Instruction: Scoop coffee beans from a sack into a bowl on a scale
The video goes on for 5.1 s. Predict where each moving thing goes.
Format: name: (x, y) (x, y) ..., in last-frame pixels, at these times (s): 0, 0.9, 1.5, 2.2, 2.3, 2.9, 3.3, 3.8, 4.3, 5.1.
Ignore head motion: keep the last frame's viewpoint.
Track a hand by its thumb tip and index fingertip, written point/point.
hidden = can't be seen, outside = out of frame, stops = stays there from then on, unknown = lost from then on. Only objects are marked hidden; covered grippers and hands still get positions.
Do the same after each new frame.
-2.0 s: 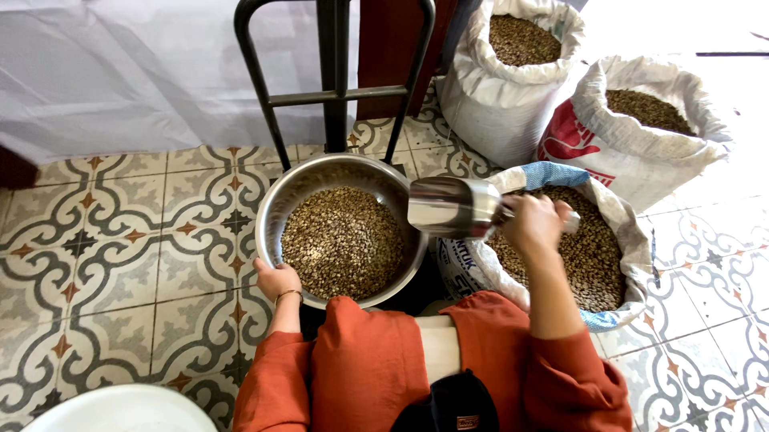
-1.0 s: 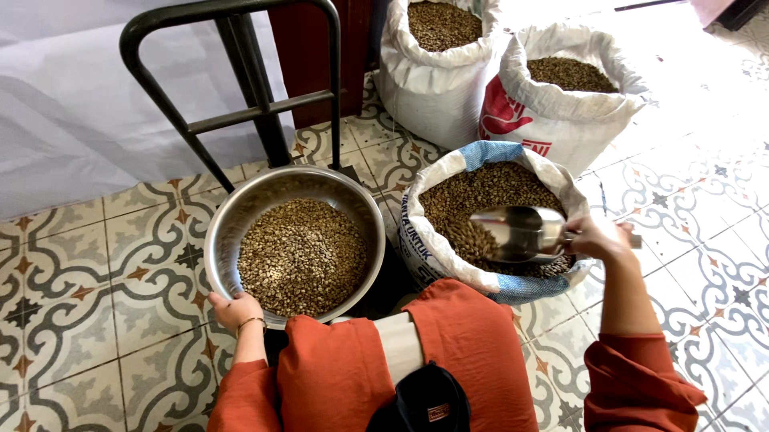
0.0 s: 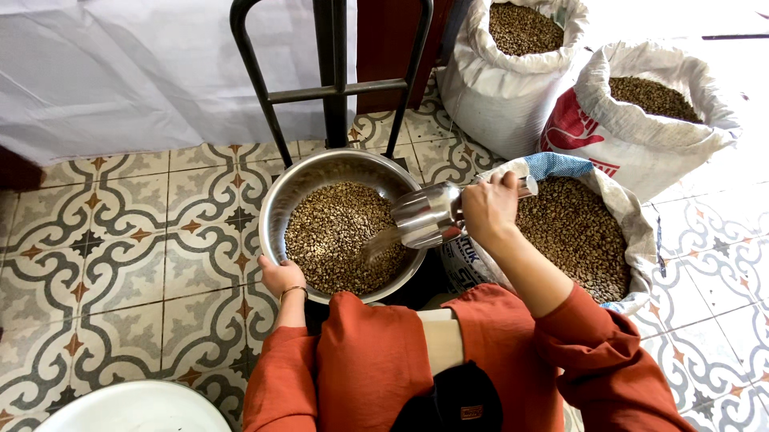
metal scoop: (435, 215) (605, 239) (577, 238) (418, 208) (425, 208) (609, 252) (593, 224) (556, 223) (420, 207) (601, 260)
right hand: (480, 207)/(479, 213) (606, 283)/(616, 287) (578, 291)/(589, 287) (456, 217)/(456, 218) (471, 218)/(469, 225) (611, 298)/(620, 299) (598, 269)/(606, 273) (561, 276)/(567, 267) (457, 221)/(458, 222) (590, 300)/(608, 311)

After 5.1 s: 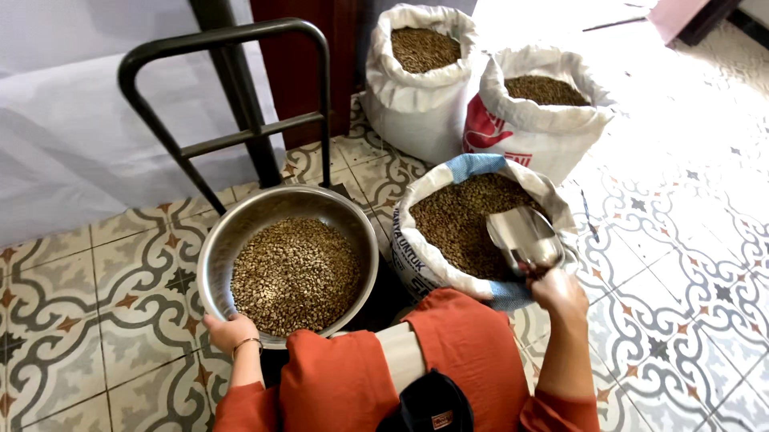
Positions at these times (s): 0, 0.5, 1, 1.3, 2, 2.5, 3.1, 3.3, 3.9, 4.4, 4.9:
metal scoop: (526, 241) (502, 204) (454, 213) (395, 227) (483, 230) (498, 214) (454, 218) (409, 215) (393, 213) (512, 247) (495, 222)
right hand: (525, 280)/(544, 286) (499, 243)/(510, 242) (469, 260)/(477, 249) (433, 247)/(432, 243) (503, 268)/(502, 257) (495, 248)/(511, 255) (466, 265)/(472, 261) (438, 251)/(439, 238) (428, 239)/(430, 228) (526, 284)/(537, 291) (500, 257)/(517, 272)

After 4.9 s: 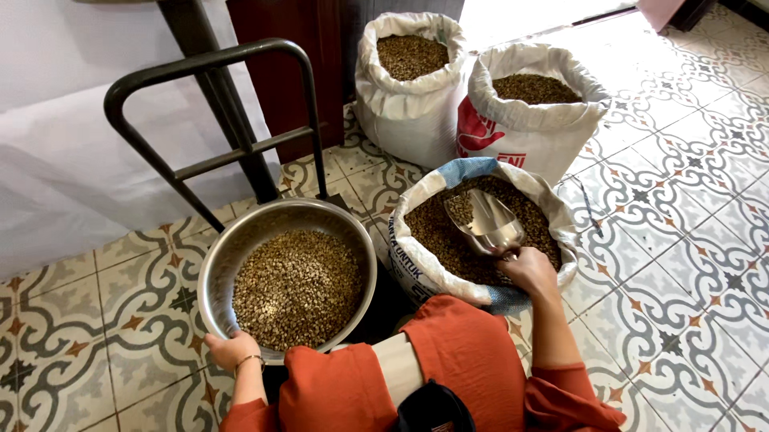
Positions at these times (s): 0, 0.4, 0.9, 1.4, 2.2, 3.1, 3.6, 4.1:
metal scoop: (487, 223) (425, 224) (376, 229) (508, 232) (498, 217) (375, 224) (537, 232) (501, 217)
right hand: (494, 258)/(512, 271) (457, 254)/(464, 245) (415, 224)/(417, 226) (534, 258)/(539, 262) (513, 258)/(527, 250) (423, 220)/(425, 222) (572, 250)/(587, 262) (532, 239)/(542, 248)

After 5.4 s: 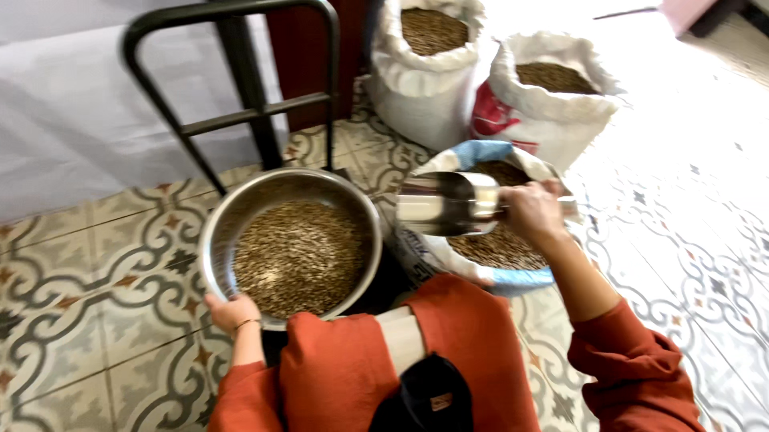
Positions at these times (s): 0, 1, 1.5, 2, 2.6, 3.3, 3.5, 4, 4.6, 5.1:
metal scoop: (454, 204) (528, 228) (443, 208) (329, 224) (491, 212) (503, 229) (487, 217) (344, 206) (442, 192) (485, 223)
left hand: (230, 298)/(218, 295) (226, 300)/(212, 299) (225, 300)/(209, 297) (225, 300)/(204, 295) (221, 297)/(204, 291) (219, 302)/(199, 298) (220, 303)/(207, 300) (224, 299)/(202, 296) stops
right hand: (507, 213)/(501, 208) (569, 241)/(567, 239) (480, 223)/(487, 214) (368, 218)/(370, 222) (526, 239)/(526, 229) (546, 250)/(536, 249) (522, 247)/(528, 238) (382, 206)/(380, 210) (481, 221)/(479, 210) (509, 237)/(514, 241)

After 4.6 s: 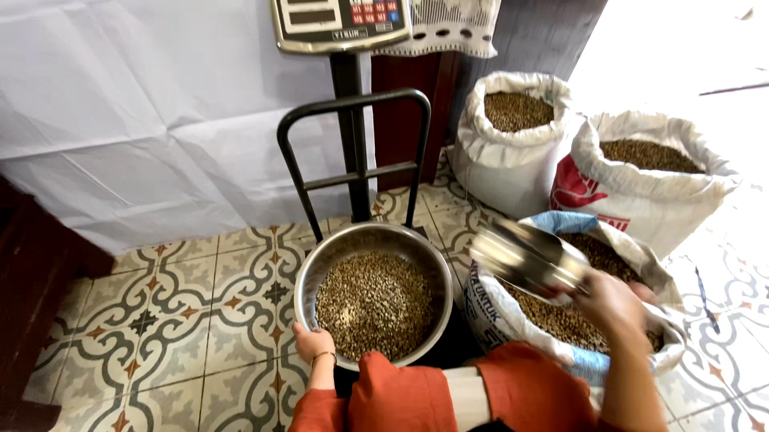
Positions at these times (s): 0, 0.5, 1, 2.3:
metal scoop: (532, 262) (578, 299) (576, 287) (533, 270)
right hand: (575, 296)/(572, 284) (607, 319)/(613, 324) (607, 325)/(614, 328) (579, 298)/(578, 294)

